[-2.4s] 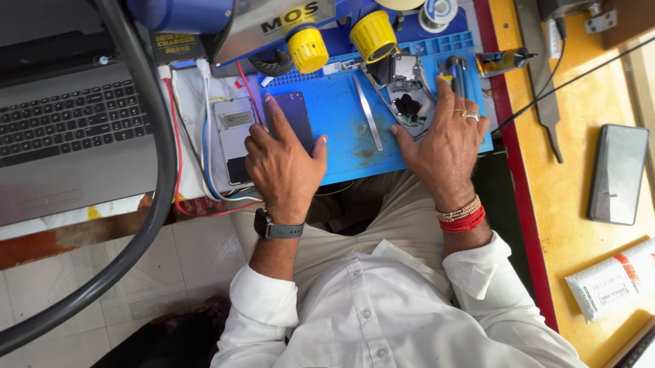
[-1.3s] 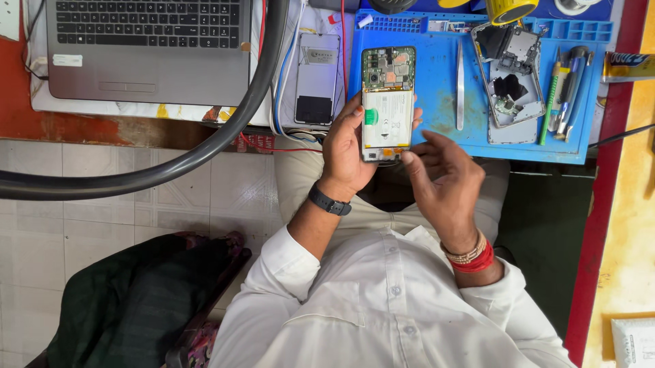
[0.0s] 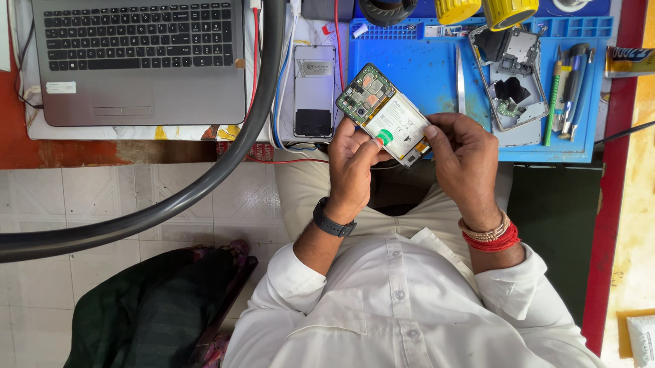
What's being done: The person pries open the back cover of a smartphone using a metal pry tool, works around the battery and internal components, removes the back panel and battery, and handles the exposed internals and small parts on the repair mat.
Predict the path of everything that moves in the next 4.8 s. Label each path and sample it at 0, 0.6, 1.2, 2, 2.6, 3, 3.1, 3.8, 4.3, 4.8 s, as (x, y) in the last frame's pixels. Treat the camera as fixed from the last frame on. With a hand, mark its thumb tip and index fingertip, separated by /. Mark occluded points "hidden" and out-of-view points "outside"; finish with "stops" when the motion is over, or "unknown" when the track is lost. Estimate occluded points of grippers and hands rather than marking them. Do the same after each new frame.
opened smartphone with exposed battery: (386, 116) (387, 117) (385, 117) (400, 130) (394, 122) (391, 115) (392, 114) (388, 111) (379, 112) (355, 135)
hollow phone mid-frame: (509, 79) (509, 79) (509, 79) (509, 79) (509, 79) (509, 79) (509, 79) (524, 77) (519, 90) (419, 92)
motherboard shield with black film: (509, 47) (509, 47) (509, 47) (509, 47) (509, 47) (509, 47) (509, 47) (509, 47) (525, 65) (416, 69)
left hand: (378, 139)/(375, 106) (374, 142)/(374, 107) (380, 131)/(376, 110) (393, 137)/(395, 124) (389, 124)/(391, 107) (389, 110)/(381, 72) (388, 110)/(380, 69) (383, 107)/(374, 68) (374, 107)/(363, 66) (348, 131)/(333, 94)
right hand: (427, 127)/(429, 121) (429, 129)/(430, 121) (427, 129)/(430, 122) (409, 138)/(418, 132) (442, 133)/(464, 119) (491, 124)/(574, 77) (487, 124)/(572, 73) (499, 118)/(597, 72) (500, 136)/(604, 94) (399, 139)/(462, 87)

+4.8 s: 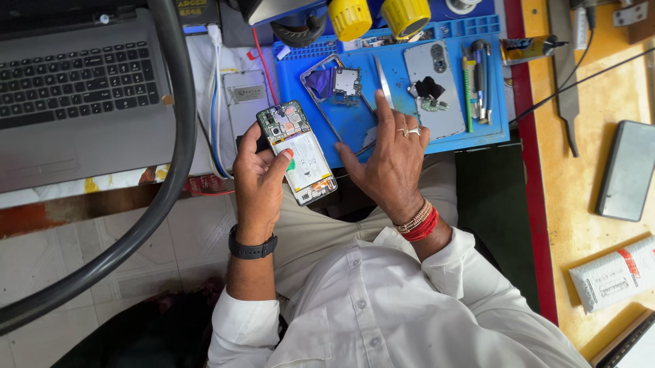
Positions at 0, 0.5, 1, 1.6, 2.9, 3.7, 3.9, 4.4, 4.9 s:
opened smartphone with exposed battery: (297, 152) (307, 134) (296, 147) (299, 146) (298, 146) (299, 146) (298, 145) (298, 145) (300, 139)
small black speaker module: (427, 89) (424, 92) (416, 88) (402, 120) (399, 120) (401, 122) (399, 121) (401, 121) (428, 107)
left hand: (289, 150)/(268, 117) (301, 134)/(281, 98) (289, 146)/(271, 111) (292, 145)/(272, 110) (292, 144)/(272, 110) (291, 144)/(272, 112) (291, 144)/(272, 112) (292, 144)/(270, 112) (294, 136)/(272, 103)
right hand: (340, 148)/(383, 92) (415, 104)/(433, 87) (416, 100)/(429, 90) (403, 133)/(408, 133) (409, 95)/(412, 98) (406, 132)/(410, 125) (408, 131)/(413, 125) (410, 128)/(416, 125) (445, 110)/(441, 100)

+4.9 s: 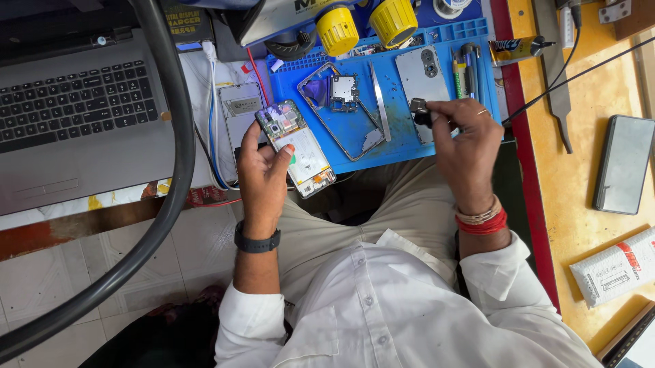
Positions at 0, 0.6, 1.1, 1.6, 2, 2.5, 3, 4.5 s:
metal tweezers: (380, 103) (380, 103) (375, 96) (451, 91) (492, 88) (491, 84) (488, 98) (488, 98)
small black speaker module: (421, 111) (403, 133) (402, 135) (401, 136) (401, 136) (401, 136) (404, 135) (394, 168)
left hand: (291, 146)/(268, 115) (294, 141)/(257, 113) (291, 147)/(252, 116) (295, 148)/(261, 116) (298, 152)/(261, 119) (298, 150)/(264, 117) (296, 157)/(268, 132) (392, 173)/(389, 173)
right hand: (437, 114)/(433, 105) (403, 148)/(404, 136) (384, 116)/(393, 115) (458, 114)/(464, 113) (494, 108)/(502, 112) (497, 102)/(499, 102) (404, 143)/(415, 138) (399, 182)/(412, 171)

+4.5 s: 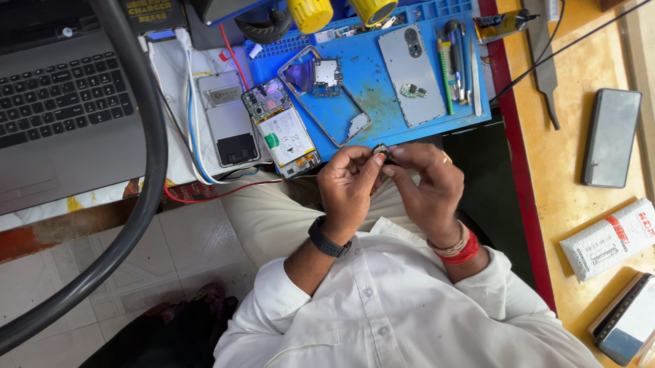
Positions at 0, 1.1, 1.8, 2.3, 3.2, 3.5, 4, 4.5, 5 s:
small black speaker module: (382, 152) (402, 65) (384, 71) (380, 58) (376, 90) (393, 73) (385, 93) (422, 81) (457, 89)
left hand: (378, 157)/(376, 158) (383, 190)/(382, 191) (346, 195)/(345, 197) (345, 197)/(342, 201) (340, 201)/(338, 203) (342, 200)/(340, 203) (402, 191)/(392, 181) (396, 192)/(386, 184) (415, 98)/(422, 82)
right hand: (386, 166)/(399, 154) (402, 73)/(404, 71) (382, 79)/(385, 79) (382, 67)/(385, 67) (378, 101)/(380, 102) (397, 86)/(401, 83) (395, 106)/(394, 98) (431, 92)/(433, 82) (469, 98)/(469, 93)

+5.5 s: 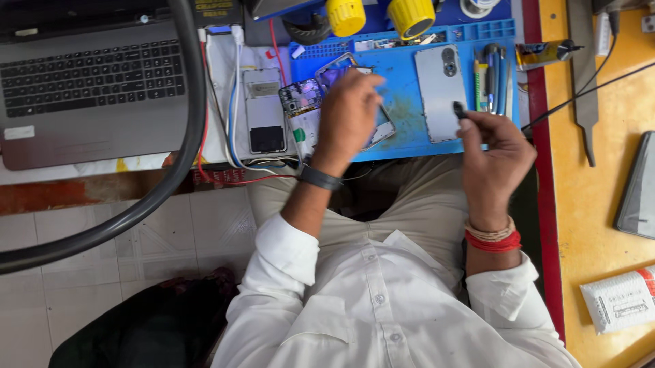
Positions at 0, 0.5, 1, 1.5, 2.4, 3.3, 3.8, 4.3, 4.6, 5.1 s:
hollow phone mid-frame: (370, 110) (370, 110) (379, 121) (379, 118) (385, 114) (389, 106) (380, 114) (376, 120) (369, 129) (375, 135)
motherboard shield with black film: (336, 78) (351, 83) (381, 100) (379, 104) (384, 104) (382, 96) (378, 100) (391, 78) (383, 65) (387, 66)
small black speaker module: (460, 110) (361, 84) (395, 87) (389, 87) (389, 88) (393, 85) (387, 96) (401, 74) (400, 70) (398, 63)
left hand: (379, 95)/(381, 77) (330, 68)/(329, 57) (370, 72)/(368, 55) (364, 115)/(363, 101) (375, 87)/(371, 72) (393, 160)/(392, 159) (390, 167)/(386, 169) (385, 174)/(387, 164) (382, 186)/(383, 177) (382, 193)/(385, 182)
right hand: (464, 120)/(469, 113) (365, 94)/(365, 87) (398, 100)/(401, 94) (394, 96)/(395, 90) (397, 106)/(401, 98) (425, 118)/(466, 77) (390, 124)/(371, 83) (392, 104)/(394, 64) (383, 92)/(389, 54) (419, 126)/(457, 94)

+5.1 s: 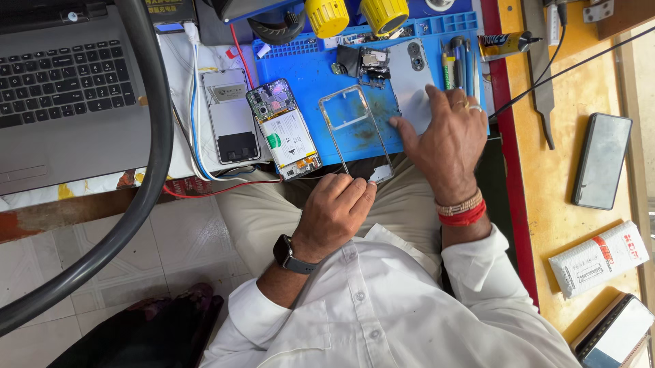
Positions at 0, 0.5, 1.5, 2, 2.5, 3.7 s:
hollow phone mid-frame: (356, 136) (371, 128) (407, 103) (400, 110) hidden hidden
phone back cover, gold outside and grey inside: (413, 84) (417, 87) (434, 99) (421, 97) (418, 98) (415, 95)
left hand: (368, 194)/(371, 184) (382, 189)/(386, 177) (404, 149)/(403, 134) (405, 154)/(401, 127) (405, 152)/(402, 124) (399, 172)/(393, 145)
right hand: (396, 123)/(431, 89) (418, 120)/(437, 99) (458, 124)/(456, 120) (440, 125)/(444, 121) (431, 129)/(444, 114) (428, 121)/(431, 88)

